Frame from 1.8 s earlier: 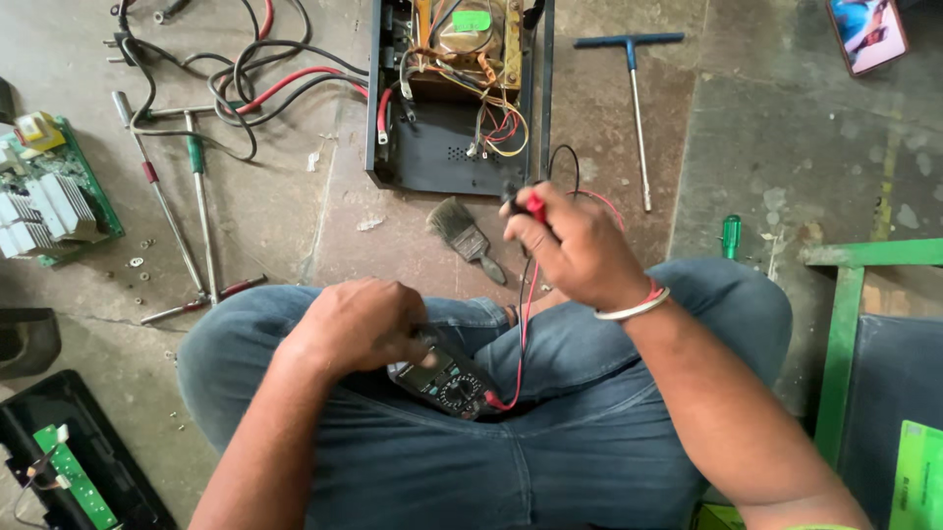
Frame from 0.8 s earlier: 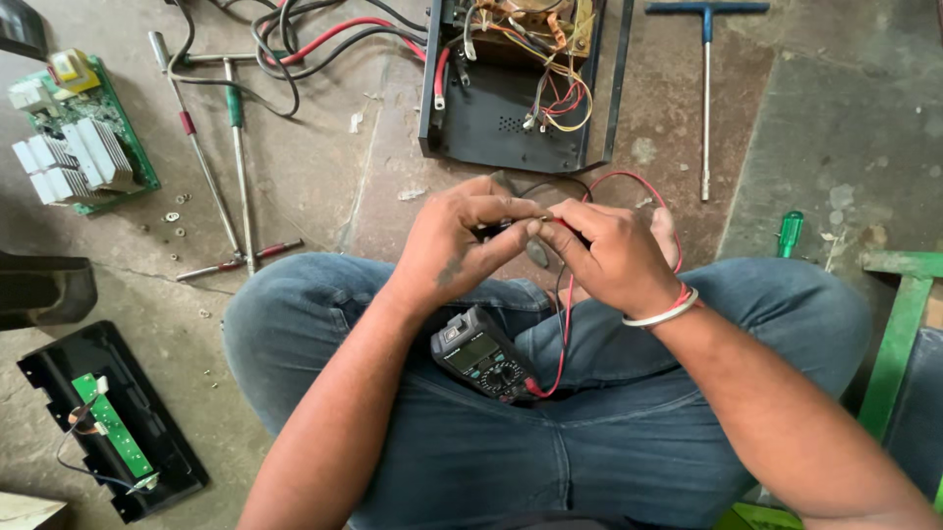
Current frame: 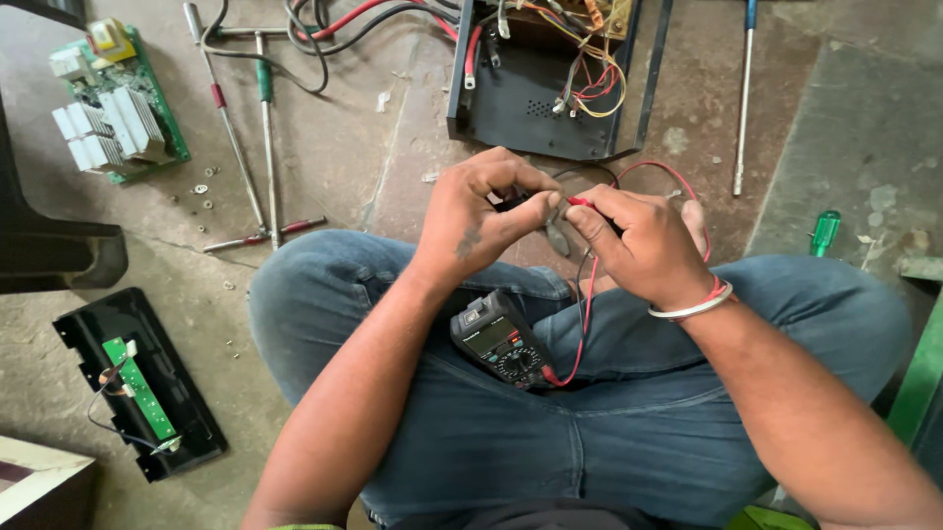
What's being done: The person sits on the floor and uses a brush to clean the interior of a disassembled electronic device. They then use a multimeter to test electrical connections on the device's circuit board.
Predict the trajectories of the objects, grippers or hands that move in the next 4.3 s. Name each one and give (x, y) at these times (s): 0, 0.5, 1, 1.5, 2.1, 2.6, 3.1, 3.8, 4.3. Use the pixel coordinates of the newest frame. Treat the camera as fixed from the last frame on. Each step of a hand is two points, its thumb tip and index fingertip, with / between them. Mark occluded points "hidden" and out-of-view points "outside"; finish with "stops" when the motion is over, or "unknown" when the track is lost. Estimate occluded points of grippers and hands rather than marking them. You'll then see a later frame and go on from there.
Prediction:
red multimeter probe: (584, 205) (573, 218) (566, 222) (610, 37) (579, 30) (556, 36) (574, 48) (562, 47) (582, 42)
black multimeter probe: (516, 199) (510, 204) (516, 208) (479, 40) hidden hidden hidden hidden hidden
left hand: (552, 202)/(550, 189) (547, 215)/(545, 201) (540, 215)/(538, 201) (483, 39)/(488, 16) (491, 52)/(488, 32) (495, 51)/(486, 40) (488, 43)/(472, 40) (490, 58)/(476, 47) (489, 69)/(483, 57)
right hand: (571, 214)/(577, 213) (565, 227)/(575, 234) (562, 230)/(577, 235) (594, 44)/(588, 10) (573, 38)/(568, 8) (558, 48)/(558, 41) (562, 55)/(574, 65) (557, 58)/(569, 64) (585, 57)/(592, 53)

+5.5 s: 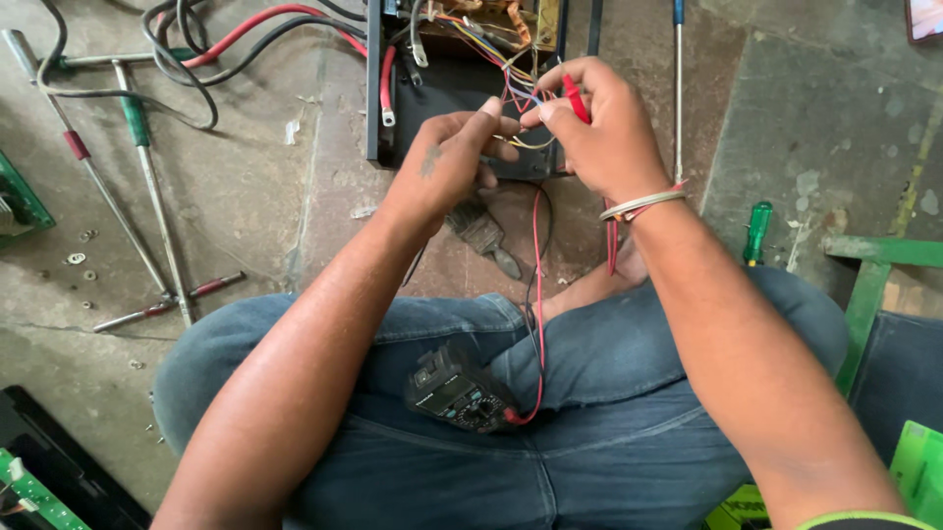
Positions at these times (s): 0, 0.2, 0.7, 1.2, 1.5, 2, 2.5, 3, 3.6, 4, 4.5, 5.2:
red multimeter probe: (576, 100) (572, 103) (552, 110) (544, 106) (547, 96) (545, 94) (541, 91) (540, 93) (541, 101) (549, 91) (547, 97) (536, 121)
black multimeter probe: hidden hidden (460, 139) (461, 129) (473, 121) (465, 142) (465, 145) (464, 140) (466, 147) (461, 147) (473, 157) (473, 167)
colored wire bundle with white connectors: (526, 109) (519, 123) (503, 130) (496, 124) (496, 111) (493, 105) (481, 101) (480, 97) (486, 110) (493, 104) (488, 104) (481, 118)
left hand: (494, 108)/(517, 131) (486, 107)/(509, 131) (490, 135)/(493, 130) (485, 126)/(485, 114) (466, 98)/(488, 106) (468, 106)/(495, 105) (469, 104)/(483, 85) (468, 100)/(474, 85) (470, 103)/(487, 107) (459, 105)/(490, 90) (472, 114)/(499, 108) (473, 97)/(487, 140)
right hand: (544, 109)/(541, 93) (541, 117)/(533, 100) (526, 132)/(512, 120) (512, 124)/(500, 109) (507, 105)/(501, 100) (511, 104)/(502, 96) (514, 106)/(492, 85) (509, 111)/(484, 84) (501, 112)/(494, 103) (504, 97)/(511, 98) (511, 95)/(510, 88) (506, 115)/(497, 102)

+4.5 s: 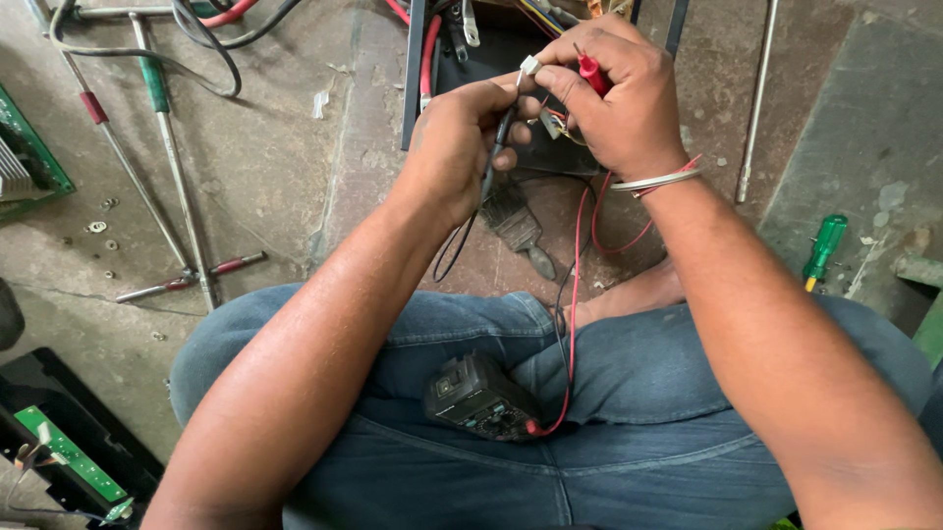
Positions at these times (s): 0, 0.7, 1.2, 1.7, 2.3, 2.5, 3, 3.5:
red multimeter probe: (591, 74) (576, 100) (571, 101) (553, 164) (527, 142) stops
black multimeter probe: (501, 135) (500, 147) (500, 149) (499, 153) stops
colored wire bundle with white connectors: (536, 79) (528, 99) (528, 106) (554, 98) stops
left hand: (504, 88)/(534, 82) (506, 68)/(519, 117) (510, 84)/(520, 116) (504, 90)/(520, 118) stops
right hand: (550, 69)/(550, 61) (543, 91)/(535, 76) (537, 97)/(532, 82) (546, 181)/(548, 141) (525, 161)/(533, 149) (524, 162)/(532, 151) (520, 157)/(527, 147) (523, 157)/(533, 152)

